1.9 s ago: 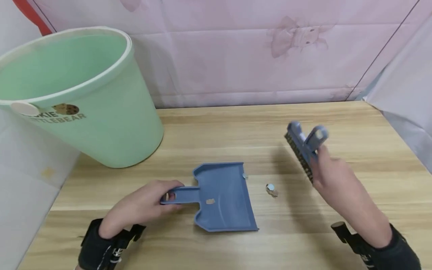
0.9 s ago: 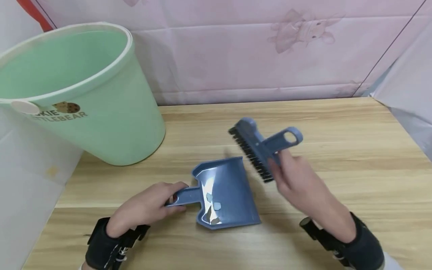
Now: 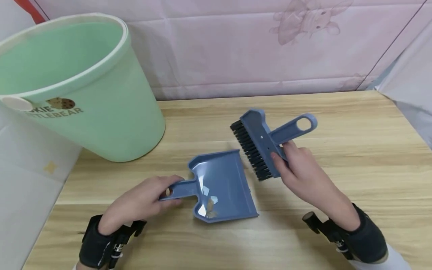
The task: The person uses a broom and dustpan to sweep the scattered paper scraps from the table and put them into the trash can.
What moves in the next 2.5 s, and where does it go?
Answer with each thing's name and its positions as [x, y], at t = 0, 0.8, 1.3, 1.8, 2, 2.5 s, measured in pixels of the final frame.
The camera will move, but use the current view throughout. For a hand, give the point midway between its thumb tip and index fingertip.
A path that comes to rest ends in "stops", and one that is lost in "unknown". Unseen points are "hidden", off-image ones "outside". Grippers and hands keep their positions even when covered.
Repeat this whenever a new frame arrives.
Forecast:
blue-gray plastic dustpan: [220, 187] [212, 199] [215, 197] [214, 200] [214, 200] hidden
blue-gray hand broom with black bristles: [262, 143] [235, 161] [250, 161] [253, 164] [253, 166] hidden
small blue and brown paper scraps: [210, 202] [204, 211] [207, 212] [206, 217] [206, 217] hidden
left hand: [182, 195] [175, 203] [177, 207] [176, 211] [176, 211] unknown
right hand: [265, 147] [244, 162] [256, 157] [256, 162] [253, 163] unknown

